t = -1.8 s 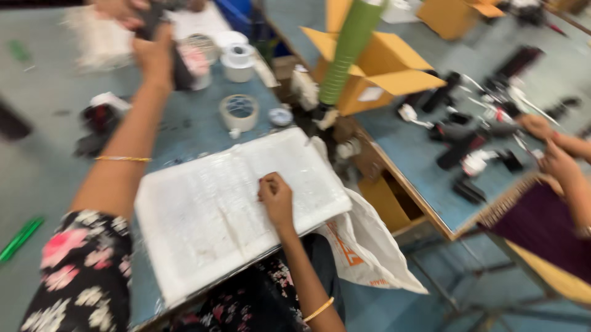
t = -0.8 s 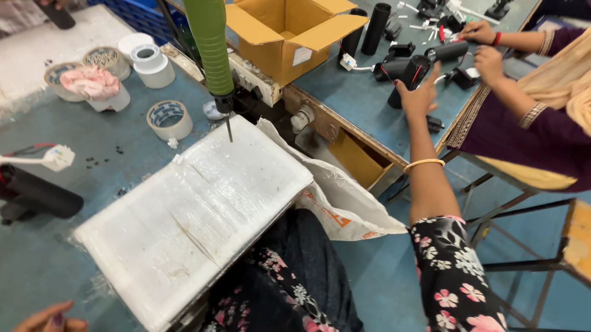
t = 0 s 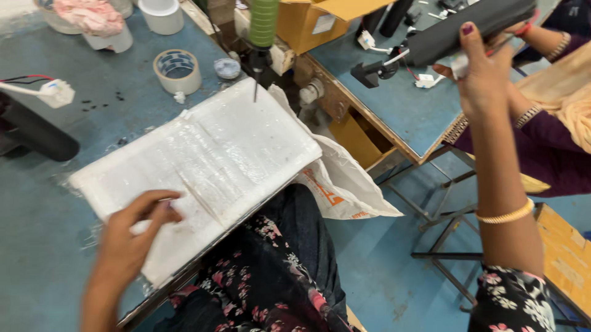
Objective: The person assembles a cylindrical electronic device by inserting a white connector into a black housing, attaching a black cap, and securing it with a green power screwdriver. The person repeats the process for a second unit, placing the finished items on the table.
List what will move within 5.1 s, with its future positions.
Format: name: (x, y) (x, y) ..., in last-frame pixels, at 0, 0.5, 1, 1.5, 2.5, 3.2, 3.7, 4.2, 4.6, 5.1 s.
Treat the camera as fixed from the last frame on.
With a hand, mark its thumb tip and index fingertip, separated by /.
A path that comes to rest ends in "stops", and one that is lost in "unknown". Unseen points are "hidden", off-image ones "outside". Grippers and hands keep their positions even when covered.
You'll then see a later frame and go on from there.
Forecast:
black cylindrical housing: (469, 27) (339, 71) (257, 123) (248, 127) (276, 96) stops
black cap with mounting bracket: (372, 73) (265, 153) (180, 103) (192, 105) (297, 36) (336, 14) outside outside outside outside
white wired connector module: (460, 65) hidden hidden hidden hidden (310, 83) (307, 77) (305, 70) (307, 73) (302, 68)
left hand: (167, 210)/(175, 200) (246, 137)/(277, 146) (179, 92)/(164, 79) (186, 91)/(177, 82) (300, 39)/(300, 6) (287, 103)/(271, 79) (283, 102)/(281, 86) (276, 91)/(274, 77) (285, 100)/(271, 74) (274, 97)/(277, 89)
right hand: (470, 25)/(474, 18) (334, 80)/(336, 73) (253, 137)/(250, 99) (255, 135)/(250, 113) (283, 67)/(285, 55) (341, 22)/(330, 28) outside outside outside outside

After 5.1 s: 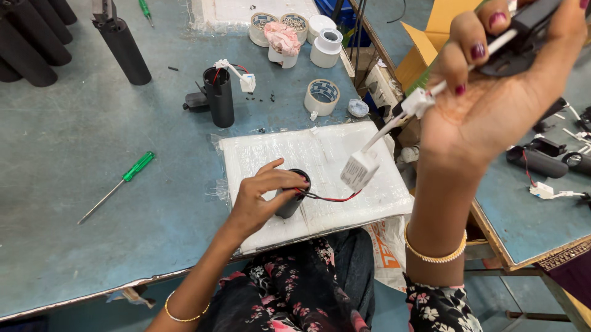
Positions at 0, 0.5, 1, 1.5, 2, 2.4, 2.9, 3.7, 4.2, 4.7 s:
black cylindrical housing: (291, 194) (296, 193) (309, 185) (287, 207) (260, 219) (263, 216) (262, 212) (275, 204) (282, 197) (282, 197)
black cap with mounting bracket: (528, 32) (399, 119) (337, 203) (298, 236) (376, 232) (406, 190) (308, 247) (291, 130) (304, 116) (313, 124)
white wired connector module: (358, 172) (316, 203) (290, 222) (261, 261) (343, 249) (354, 204) (307, 285) (284, 152) (294, 152) (306, 157)
left hand: (294, 191)/(304, 182) (296, 177)/(312, 173) (312, 178)/(324, 169) (293, 189)/(304, 176) (265, 200)/(270, 178) (261, 205)/(269, 197) (268, 203)/(276, 191) (288, 202)/(287, 187) (306, 197)/(287, 168) (290, 186)/(293, 178)
right hand: (554, 25)/(527, 37) (386, 156)/(385, 143) (328, 234)/(323, 201) (269, 279)/(278, 232) (343, 268)/(352, 234) (360, 214)/(377, 195) (313, 303)/(317, 262) (290, 137)/(284, 144) (296, 144)/(303, 144) (306, 147)/(312, 149)

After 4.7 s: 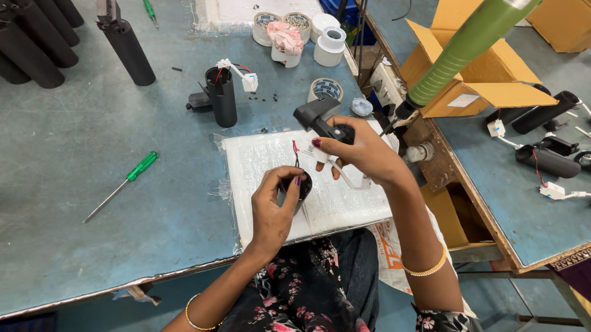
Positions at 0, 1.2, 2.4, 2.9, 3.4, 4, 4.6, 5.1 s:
black cylindrical housing: (293, 192) (282, 201) (278, 205) (280, 201) (288, 197) (279, 200) (288, 195) (278, 202)
black cap with mounting bracket: (323, 121) (344, 140) (290, 147) (296, 148) (304, 143) (306, 141) (325, 126) (375, 105)
white wired connector module: (316, 153) (336, 175) (291, 178) (294, 184) (299, 185) (303, 183) (312, 170) (339, 152)
left hand: (300, 181)/(303, 174) (291, 195)/(287, 188) (280, 197)/(281, 175) (277, 203)/(279, 166) (293, 212)/(286, 180) (287, 204)/(286, 173) (305, 212)/(291, 165) (298, 208)/(291, 183)
right hand: (317, 144)/(322, 145) (335, 169)/(339, 168) (288, 162)/(291, 169) (290, 172)/(300, 172) (295, 176)/(309, 170) (295, 173)/(312, 167) (309, 159)/(325, 155) (350, 137)/(362, 137)

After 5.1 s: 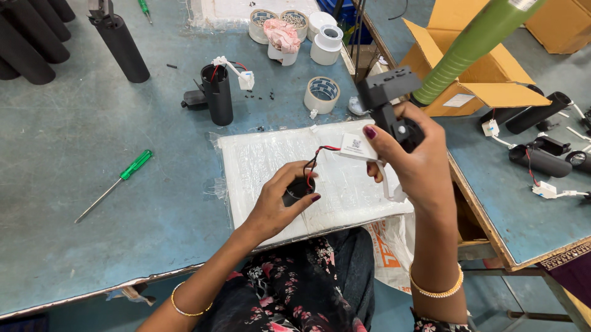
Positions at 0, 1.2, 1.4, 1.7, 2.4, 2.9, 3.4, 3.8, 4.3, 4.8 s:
black cap with mounting bracket: (392, 105) (312, 99) (334, 106) (356, 107) (394, 132) (282, 170) (299, 131) (333, 120) (360, 121) (313, 135)
white wired connector module: (358, 146) (290, 127) (311, 129) (330, 135) (369, 176) (284, 213) (291, 159) (318, 154) (340, 157) (306, 171)
left hand: (315, 198)/(308, 175) (293, 188)/(305, 186) (304, 182)/(304, 187) (297, 174)/(294, 173) (295, 178)/(302, 176) (290, 184)/(293, 159) (293, 180)/(292, 161) (298, 180)/(302, 170) (306, 178)/(308, 172) (307, 194)/(312, 185)
right hand: (369, 132)/(378, 132) (300, 114)/(303, 123) (321, 117)/(322, 126) (341, 122)/(345, 128) (372, 166)/(381, 162) (281, 198)/(291, 195) (296, 141)/(299, 149) (325, 138)/(326, 145) (350, 140)/(350, 146) (309, 153)/(314, 161)

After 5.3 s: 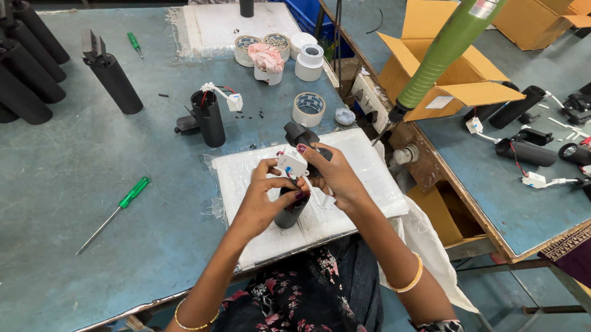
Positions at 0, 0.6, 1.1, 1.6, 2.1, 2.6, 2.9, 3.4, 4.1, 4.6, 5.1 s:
black cylindrical housing: (291, 206) (292, 199) (298, 201) (298, 200) (300, 200) (302, 201) (315, 209) (302, 201) (300, 199) (300, 199) (300, 204)
black cap with mounting bracket: (307, 144) (324, 139) (364, 135) (375, 175) (296, 174) (315, 140) (317, 150) (323, 152) (323, 151) (328, 145) (302, 163)
white wired connector module: (292, 163) (307, 148) (337, 151) (319, 178) (298, 209) (304, 167) (309, 172) (316, 177) (317, 182) (315, 182) hidden
left hand: (299, 197)/(298, 189) (302, 192)/(298, 182) (298, 183)/(298, 177) (299, 182)/(302, 173) (300, 200)/(300, 182) (303, 188)/(305, 185) (313, 206)/(298, 170) (302, 185)/(294, 164) (302, 188)/(303, 166) (300, 192)/(299, 176) (294, 192)/(299, 181)
right hand: (304, 148)/(300, 154) (325, 144)/(312, 153) (353, 142)/(349, 147) (368, 200)/(374, 197) (299, 198)/(303, 199) (310, 154)/(315, 159) (315, 157)/(313, 162) (321, 162)/(321, 169) (314, 172)/(325, 172) (314, 173)/(334, 159) (312, 191)/(317, 170)

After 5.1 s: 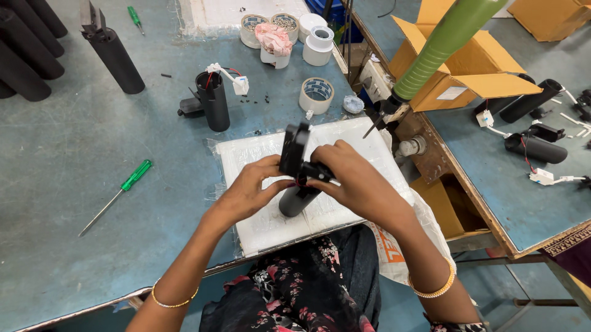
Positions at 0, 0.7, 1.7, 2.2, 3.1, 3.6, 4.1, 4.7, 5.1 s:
black cap with mounting bracket: (300, 157) (297, 167) (298, 161) (292, 167) (284, 170) (295, 137) (355, 114) (371, 102) (355, 108)
left hand: (291, 186)/(298, 174) (292, 174)/(306, 162) (286, 187)/(288, 161) (289, 197)/(278, 175) (282, 199)/(285, 170) (302, 212)/(288, 175) (305, 212)/(301, 186) (292, 212)/(289, 183) (291, 211)/(285, 190)
right hand: (310, 187)/(316, 165) (312, 194)/(309, 173) (307, 189)/(307, 168) (301, 194)/(304, 178) (299, 199)/(300, 175) (298, 169)/(297, 155) (364, 113)/(346, 123) (386, 102)/(363, 111) (364, 109)/(345, 121)

